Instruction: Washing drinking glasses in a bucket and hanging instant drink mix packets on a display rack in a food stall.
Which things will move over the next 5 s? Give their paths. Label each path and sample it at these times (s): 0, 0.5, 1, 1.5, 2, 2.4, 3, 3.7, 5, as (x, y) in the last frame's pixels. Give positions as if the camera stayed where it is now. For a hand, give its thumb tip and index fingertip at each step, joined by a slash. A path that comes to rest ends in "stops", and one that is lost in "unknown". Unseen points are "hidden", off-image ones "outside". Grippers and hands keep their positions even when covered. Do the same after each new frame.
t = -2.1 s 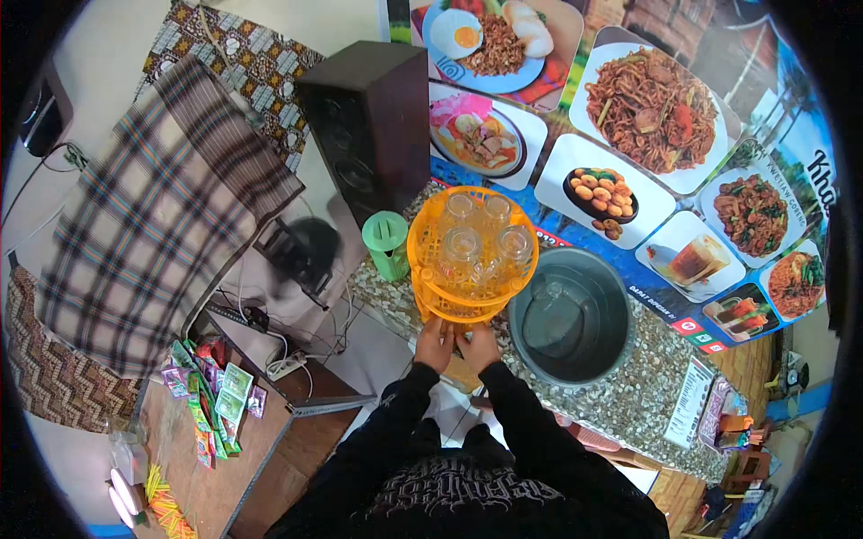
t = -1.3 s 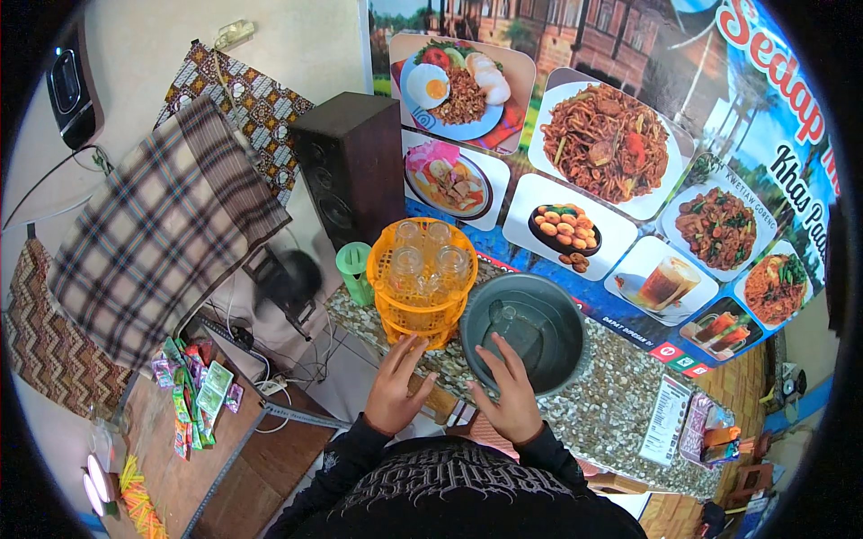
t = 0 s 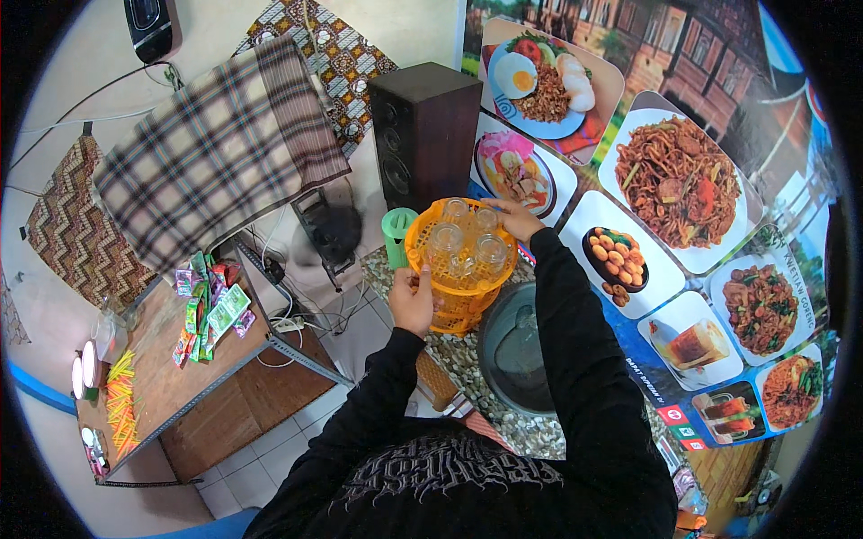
clear drinking glass: (526, 323) (526, 323) (526, 323) (526, 323) (526, 323) (526, 323) (526, 323) (526, 323) (539, 358)
left hand: (427, 265)/(422, 276) (421, 252)/(422, 259) (422, 204)/(418, 213) (441, 201)/(433, 208) (436, 208)/(435, 212) (403, 237)/(408, 232) (480, 339)/(481, 325) (540, 347)/(537, 332) (517, 365)/(520, 347)
right hand: (491, 212)/(484, 200) (508, 224)/(505, 221) (523, 248)/(520, 243) (516, 270)/(521, 264) (515, 274)/(523, 272) (525, 281)/(533, 279) (536, 355)/(549, 341) (560, 362)/(572, 349) (532, 374)/(555, 347)

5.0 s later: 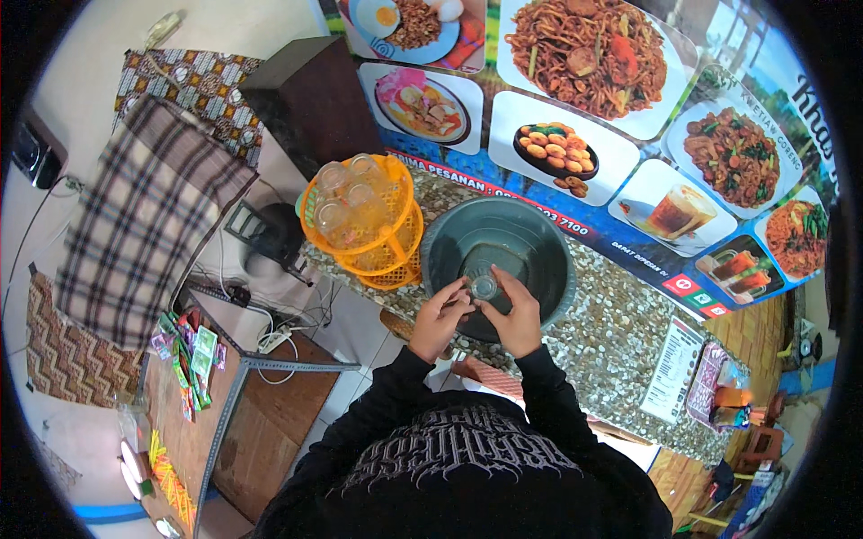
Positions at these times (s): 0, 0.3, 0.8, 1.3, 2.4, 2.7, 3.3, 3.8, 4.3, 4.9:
orange tiered plastic glass rack: (364, 220) (364, 220) (364, 220) (364, 220) (364, 220) (364, 220) (364, 220) (370, 218) (372, 215) (368, 149)
clear drinking glass: (481, 284) (451, 295) (391, 305) (386, 288) hidden hidden hidden hidden hidden hidden
left hand: (464, 299)/(463, 278) (431, 309)/(434, 293) (379, 314)/(381, 303) (383, 291)/(385, 282) (376, 300)/(378, 287) (327, 307)/(327, 279) (306, 237)/(295, 209) (327, 207)/(319, 199) (328, 194)/(325, 194) (329, 120)/(327, 120)
right hand: (482, 303)/(494, 266) (458, 317)/(465, 279) (396, 327)/(398, 298) (387, 297)/(396, 282) (405, 291)/(411, 288) (368, 322)/(371, 304) (401, 239)/(412, 213) (416, 202)/(432, 180) (427, 198)/(433, 177) (416, 128)/(424, 114)

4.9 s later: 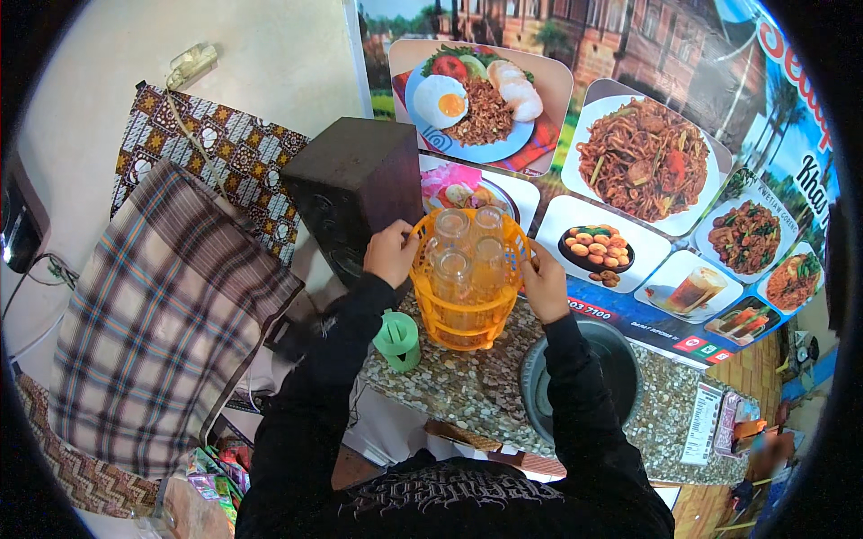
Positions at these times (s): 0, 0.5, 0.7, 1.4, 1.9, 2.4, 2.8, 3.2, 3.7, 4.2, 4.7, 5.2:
orange tiered plastic glass rack: (467, 276) (454, 253) (447, 254) (446, 253) (450, 258) (449, 257) (448, 255) stops
green lidded plastic container: (396, 340) (396, 340) (396, 340) (396, 340) (396, 340) (396, 340) (396, 340) (396, 340) (399, 335) (476, 331) (502, 311) (511, 286)
left hand: (417, 236)/(411, 233) (413, 208)/(410, 204) (409, 209)/(405, 205) (406, 215)/(402, 206) (407, 217)/(405, 212) (408, 221)/(403, 219) (409, 221)/(400, 217) (379, 280)/(374, 273) (386, 336)/(382, 336) (461, 328)/(453, 321) (495, 315)/(483, 294) (503, 293)/(495, 272)
right hand: (525, 259)/(527, 241) (493, 247)/(506, 230) (485, 250)/(499, 232) (484, 244)/(495, 226) (490, 244)/(498, 227) (489, 244)/(501, 230) (486, 238)/(505, 221) (470, 296)/(490, 276) (412, 348)/(425, 323) (482, 346)/(501, 327) (509, 321)/(529, 308) (521, 295)/(535, 282)

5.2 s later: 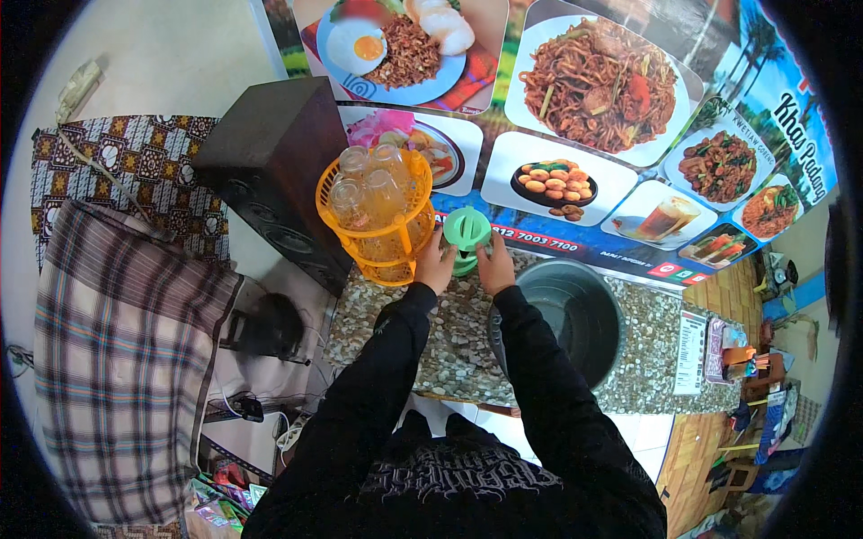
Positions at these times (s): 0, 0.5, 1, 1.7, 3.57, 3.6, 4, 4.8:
dark gray plastic basin: (558, 327) (558, 327) (558, 327) (558, 327) (558, 327) (558, 327) (556, 333) (594, 376)
left hand: (458, 247)/(446, 225) (454, 254)/(441, 229) (455, 262)/(437, 242) (458, 352)/(443, 324) (509, 397)/(500, 371) (506, 394)/(496, 367) (487, 347)/(453, 315) (511, 406)/(488, 366)
right hand: (479, 246)/(492, 230) (476, 247)/(490, 230) (482, 260)/(498, 235) (511, 362)/(520, 333) (595, 414)/(613, 387) (599, 407)/(619, 379) (593, 354)/(622, 321) (642, 382)/(662, 338)

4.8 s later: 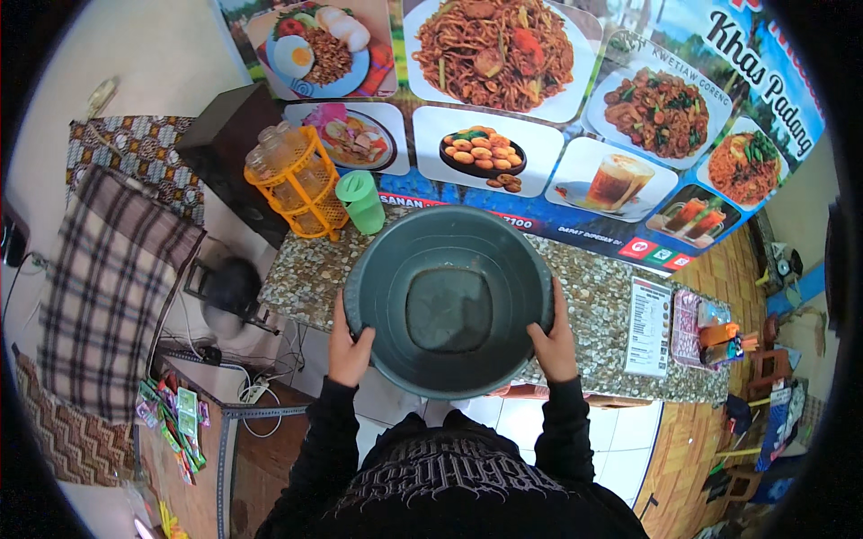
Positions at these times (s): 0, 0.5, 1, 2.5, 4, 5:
dark gray plastic basin: (448, 302) (414, 341) (342, 417) (306, 521) (297, 464) (296, 461)
left hand: (370, 329)/(346, 285) (347, 397)/(301, 362) (312, 462)/(261, 435) outside (339, 467)/(338, 474) (340, 466)/(338, 472)
right hand: (535, 327)/(557, 275) (523, 331)/(528, 267) (463, 370)/(456, 301) (323, 449)/(290, 424) (336, 456)/(335, 446) (344, 447)/(344, 440)

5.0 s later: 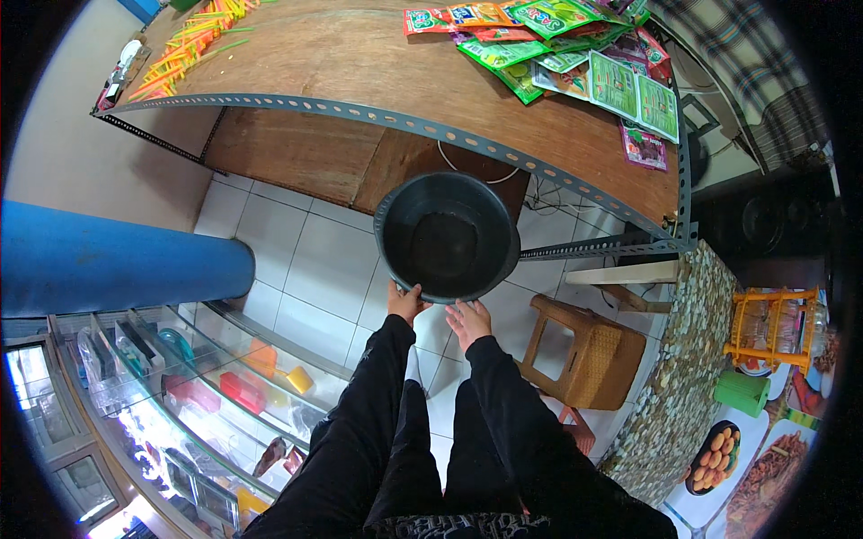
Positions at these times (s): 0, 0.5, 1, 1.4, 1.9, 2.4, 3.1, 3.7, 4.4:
dark gray plastic basin: (446, 239) (452, 237) (453, 209) (488, 221) (471, 206) stops
left hand: (422, 284)/(408, 274) (428, 284)/(407, 276) (438, 262)/(432, 257) (444, 250)/(444, 243) (440, 290)/(409, 266) (421, 340)/(389, 295) (405, 420)/(348, 370) (335, 307)/(273, 206) (460, 163)/(445, 67)
right hand: (459, 300)/(465, 295) (463, 290)/(463, 290) (463, 260)/(469, 256) (472, 254)/(485, 243) (486, 275)/(501, 259) (540, 362)/(561, 321) (655, 416)/(681, 367) (670, 370)/(706, 300) (694, 305)/(728, 245)

